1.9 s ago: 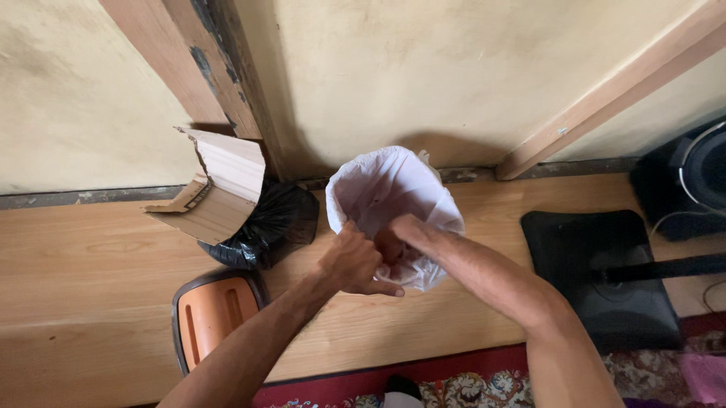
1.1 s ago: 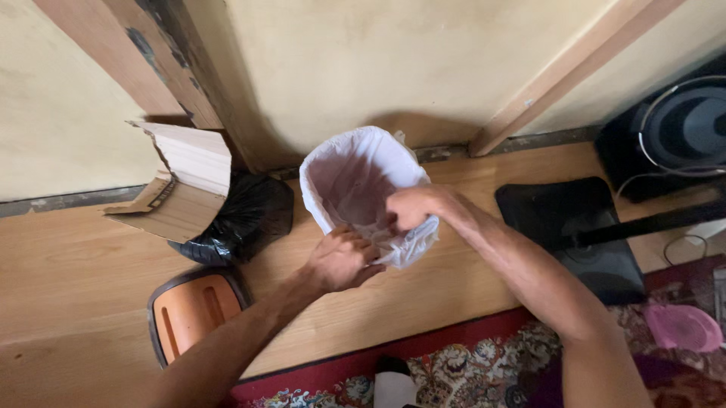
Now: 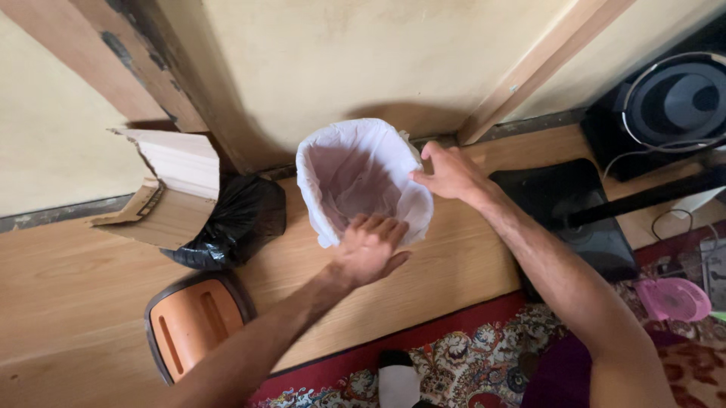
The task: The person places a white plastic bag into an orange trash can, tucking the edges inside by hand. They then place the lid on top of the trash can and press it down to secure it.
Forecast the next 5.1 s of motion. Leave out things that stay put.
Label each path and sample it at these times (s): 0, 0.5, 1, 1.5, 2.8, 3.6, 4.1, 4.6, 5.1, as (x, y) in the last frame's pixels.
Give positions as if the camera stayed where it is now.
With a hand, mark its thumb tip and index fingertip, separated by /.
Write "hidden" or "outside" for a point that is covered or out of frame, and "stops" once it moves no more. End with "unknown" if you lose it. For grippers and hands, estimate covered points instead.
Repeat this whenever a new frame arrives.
white plastic bag: (362, 181) (364, 186) (362, 182) (360, 187) (358, 198) (344, 209) (335, 216) stops
orange trash can: (362, 193) (362, 193) (362, 193) (362, 193) (339, 203) (329, 221) (317, 231) (310, 234) (311, 232)
left hand: (409, 256)/(401, 225) (392, 248)/(391, 244) (429, 244)/(410, 189) (421, 237)/(413, 230) (296, 216)/(274, 182) (284, 239)/(264, 209) (276, 257)/(254, 230) (271, 256)/(249, 228) (273, 251)/(247, 225)
right hand: (412, 175)/(426, 160) (410, 178)/(423, 171) (412, 176)/(417, 180) (407, 181)/(420, 185) (327, 202)/(316, 192) (321, 246)/(306, 239) (328, 254)/(314, 244) (332, 232)/(321, 217) (342, 212)/(332, 196)

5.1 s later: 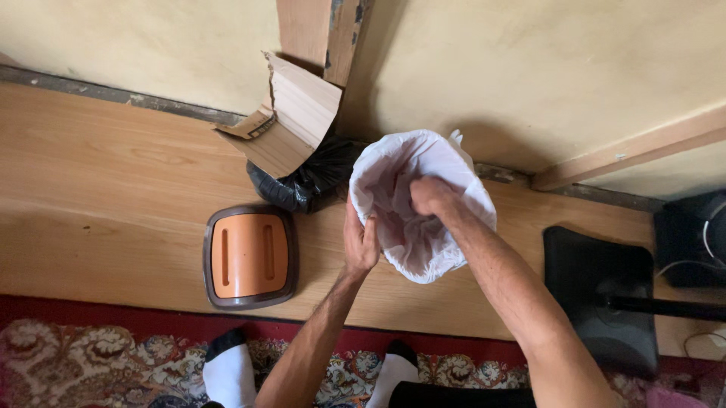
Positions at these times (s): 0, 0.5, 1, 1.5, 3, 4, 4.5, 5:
white plastic bag: (421, 202) (423, 198) (430, 194) (442, 186) (437, 187) (442, 176) stops
orange trash can: (417, 210) (419, 203) (425, 200) (439, 193) (440, 192) (417, 199) (419, 197) (425, 199)
left hand: (372, 214)/(357, 183) (375, 211)/(359, 178) (384, 209)/(366, 176) (411, 193)/(382, 160) (451, 137)/(460, 115) (379, 171)/(391, 161) (373, 152)/(388, 156) (373, 155)/(396, 152)
right hand: (419, 204)/(413, 187) (415, 201)/(414, 197) (432, 216)/(428, 214) (493, 162)/(505, 149) (509, 169)/(516, 156) (430, 240)/(442, 233) (440, 244)/(458, 240) (444, 255)/(458, 237)

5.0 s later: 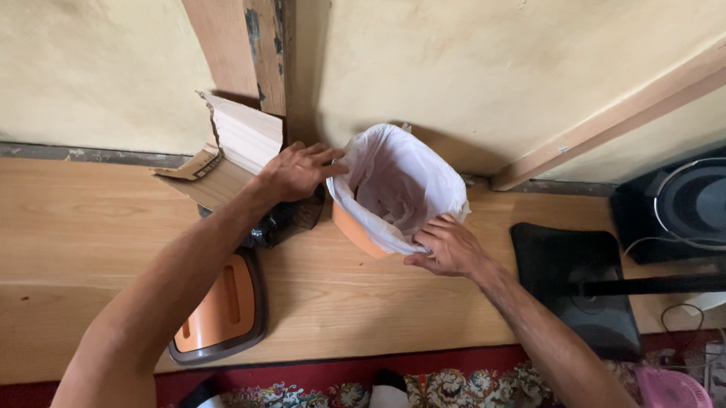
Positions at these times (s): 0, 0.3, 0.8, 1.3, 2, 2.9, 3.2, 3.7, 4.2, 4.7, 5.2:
white plastic bag: (397, 188) (393, 183) (458, 240) stops
orange trash can: (381, 211) (378, 208) (385, 240) stops
orange and brown swing lid: (223, 306) (223, 306) (223, 306) (223, 306) (210, 292) (121, 243) (132, 215) (207, 164) (338, 145) (412, 176) (400, 184)
left hand: (322, 175)/(345, 169) (319, 172)/(347, 165) (247, 209)/(262, 201) (187, 282)/(177, 265) (194, 293)/(151, 292) (59, 235)/(91, 245) (44, 207)/(89, 212) (86, 142)/(140, 165) (265, 126)/(291, 126) (369, 184)/(360, 221) (361, 198)/(357, 232)
right hand: (406, 264)/(418, 244) (398, 245)/(409, 229) (304, 225)/(310, 218) (251, 276)/(250, 259) (227, 274)/(259, 248) (156, 265)/(177, 217) (191, 226)/(205, 174) (289, 153)/(293, 128) (403, 131)/(398, 122) (454, 139)/(450, 138) (430, 144)/(430, 138)

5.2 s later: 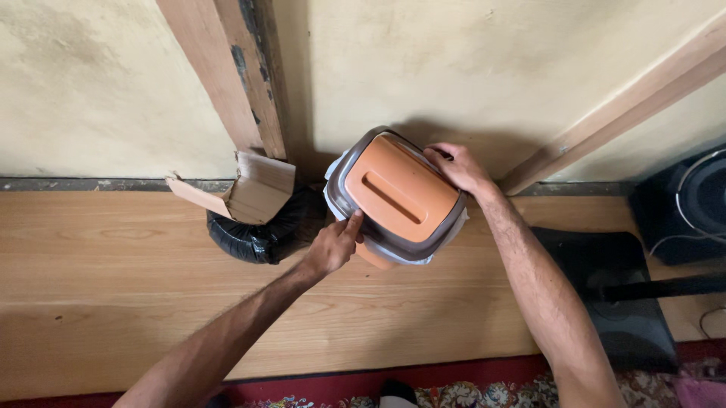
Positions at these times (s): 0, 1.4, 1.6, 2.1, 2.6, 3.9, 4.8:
orange and brown swing lid: (398, 194) (393, 190) (394, 185) (389, 182) (389, 169) (380, 175) (387, 182)
left hand: (358, 210)/(358, 243) (347, 205)/(354, 221) (341, 194)/(347, 213) (359, 241)/(359, 247) (341, 216)/(344, 221) (359, 231)/(359, 238) (333, 200)/(333, 206)
right hand: (426, 154)/(429, 148) (431, 160)/(429, 167) (437, 166)/(433, 182) (452, 190)/(444, 201) (441, 211)/(438, 216) (437, 178)/(432, 180) (441, 216)/(438, 217)

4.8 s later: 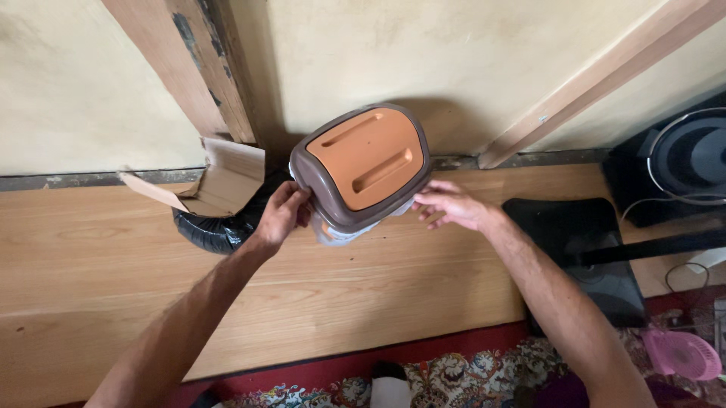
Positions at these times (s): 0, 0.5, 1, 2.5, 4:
left hand: (306, 188)/(308, 194) (302, 183)/(300, 177) (306, 166)/(312, 159) (350, 129)/(348, 111) (358, 143)/(359, 120)
right hand: (419, 196)/(417, 198) (430, 151)/(419, 158) (441, 152)/(429, 166) (436, 139)/(428, 133) (429, 136)/(429, 126)

